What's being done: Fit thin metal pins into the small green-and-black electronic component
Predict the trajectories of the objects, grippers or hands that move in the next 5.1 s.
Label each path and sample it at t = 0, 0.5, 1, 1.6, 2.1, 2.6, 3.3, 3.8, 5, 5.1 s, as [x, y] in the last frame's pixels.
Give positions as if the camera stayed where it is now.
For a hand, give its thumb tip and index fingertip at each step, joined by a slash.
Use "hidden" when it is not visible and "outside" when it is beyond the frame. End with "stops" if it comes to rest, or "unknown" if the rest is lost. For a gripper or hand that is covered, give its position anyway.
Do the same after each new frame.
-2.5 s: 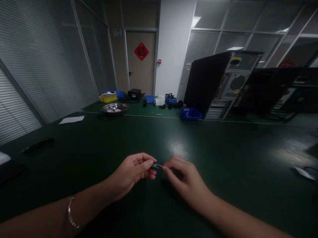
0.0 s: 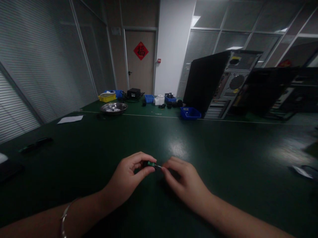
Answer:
small screwdriver: [162, 168] [162, 168] [166, 164] [164, 163] [163, 170] [159, 178] [160, 179] [161, 179] [157, 182] [157, 180]
small black plastic housing: [149, 165] [150, 165] [152, 166] [155, 201] [153, 191] [152, 170] [153, 168] [153, 166] [150, 161] [150, 161]
small green circuit board: [151, 164] [152, 164] [153, 164] [159, 199] [160, 196] [160, 196] [160, 191] [159, 190] [157, 191] [157, 190]
left hand: [154, 168]/[158, 163] [155, 169]/[158, 163] [154, 166]/[156, 161] [161, 194]/[169, 195] [160, 209]/[161, 189] [157, 181]/[157, 161] [159, 181]/[157, 162] [157, 177]/[157, 160] [156, 168]/[153, 156] [156, 168]/[154, 155]
right hand: [164, 170]/[162, 176] [164, 170]/[161, 175] [166, 165]/[164, 172] [165, 165]/[163, 172] [168, 187]/[163, 181] [164, 202]/[161, 188] [168, 202]/[161, 189] [167, 199]/[162, 187] [160, 202]/[158, 189] [161, 200]/[158, 188]

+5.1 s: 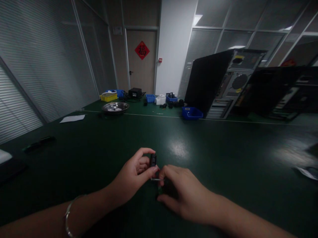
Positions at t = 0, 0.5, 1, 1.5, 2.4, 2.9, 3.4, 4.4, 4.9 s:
small screwdriver: [160, 180] [160, 174] [168, 167] [163, 171] [172, 166] [171, 167] [169, 172] [169, 168] [168, 163]
small black plastic housing: [153, 160] [151, 157] [152, 159] [152, 159] [158, 171] [158, 172] [159, 171] [162, 170] [155, 166]
small green circuit board: [160, 190] [160, 185] [159, 178] [161, 178] [162, 173] [161, 174] [161, 174] [156, 172] [156, 167]
left hand: [159, 168]/[156, 155] [155, 165]/[153, 151] [157, 167]/[154, 154] [157, 168]/[155, 154] [162, 185]/[162, 165] [162, 187]/[162, 167] [161, 176]/[162, 172] [158, 177]/[159, 170] [161, 174]/[160, 162]
right hand: [164, 200]/[161, 187] [165, 193]/[162, 182] [172, 178]/[166, 177] [166, 184]/[163, 178] [166, 178]/[170, 175] [165, 181]/[167, 177] [165, 181]/[167, 181] [166, 177]/[166, 176] [168, 168]/[165, 172]

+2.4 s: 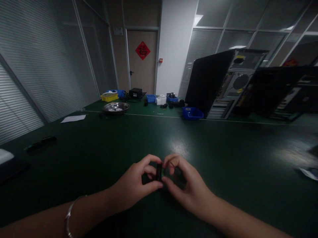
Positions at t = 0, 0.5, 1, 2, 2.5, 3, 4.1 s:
small screwdriver: [173, 167] [173, 168] [171, 172] [171, 169] [169, 164] [167, 166] [166, 168]
small black plastic housing: [159, 172] [159, 173] [161, 172] [163, 170] [156, 167] [155, 163] [155, 164]
small green circuit board: [163, 173] [163, 175] [162, 174] [157, 173] [157, 168] [156, 164] [156, 165]
left hand: [164, 186]/[163, 166] [164, 188]/[164, 168] [162, 177]/[164, 172] [159, 178]/[160, 170] [162, 174]/[161, 163] [158, 167]/[163, 159] [160, 168]/[162, 163]
right hand: [168, 179]/[172, 176] [167, 181]/[169, 178] [166, 182]/[168, 181] [167, 178]/[168, 176] [169, 168]/[166, 173] [167, 167]/[167, 177] [167, 170]/[167, 178]

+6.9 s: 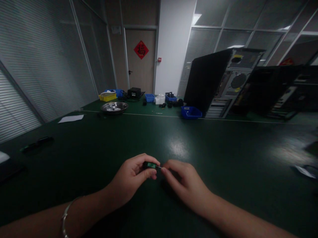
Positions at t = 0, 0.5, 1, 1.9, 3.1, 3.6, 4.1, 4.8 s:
left hand: [156, 172]/[160, 166] [157, 172]/[161, 165] [157, 171]/[160, 163] [157, 169]/[159, 161] [154, 161]/[155, 156] [154, 164]/[153, 159] [154, 161]/[155, 157] [156, 164]/[157, 161]

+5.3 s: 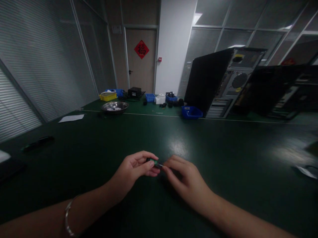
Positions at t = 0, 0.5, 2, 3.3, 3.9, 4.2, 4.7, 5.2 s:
left hand: [156, 163]/[157, 160] [157, 164]/[154, 155] [156, 163]/[158, 158] [154, 162]/[159, 162] [154, 163]/[159, 162] [154, 163]/[159, 161] stops
right hand: [165, 169]/[161, 175] [165, 169]/[158, 169] [166, 168]/[162, 171] [166, 169]/[161, 174] [166, 170]/[161, 175] stops

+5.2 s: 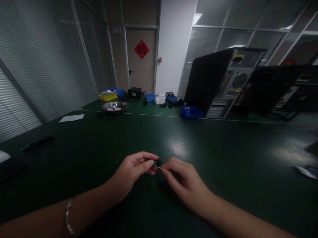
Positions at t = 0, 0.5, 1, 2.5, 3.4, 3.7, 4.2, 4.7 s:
small screwdriver: [163, 169] [163, 166] [164, 166] [166, 162] [164, 168] [163, 183] [160, 186] [161, 186]
small black plastic housing: [157, 163] [158, 159] [155, 164] [154, 166] [154, 188] [151, 190] [147, 155] [152, 160]
small green circuit board: [156, 164] [156, 161] [155, 163] [157, 166] [164, 198] hidden hidden hidden
left hand: [156, 163]/[159, 159] [157, 165]/[159, 158] [158, 167]/[157, 159] [157, 164]/[157, 162] [155, 180]/[161, 179] [158, 203]/[164, 184] [151, 158]/[150, 152] [156, 166]/[156, 156]
right hand: [164, 171]/[160, 176] [165, 170]/[158, 169] [165, 169]/[162, 174] [167, 164]/[165, 170] [167, 176]/[163, 176] [174, 193]/[163, 192] [176, 202]/[157, 193] [162, 191]/[155, 190]

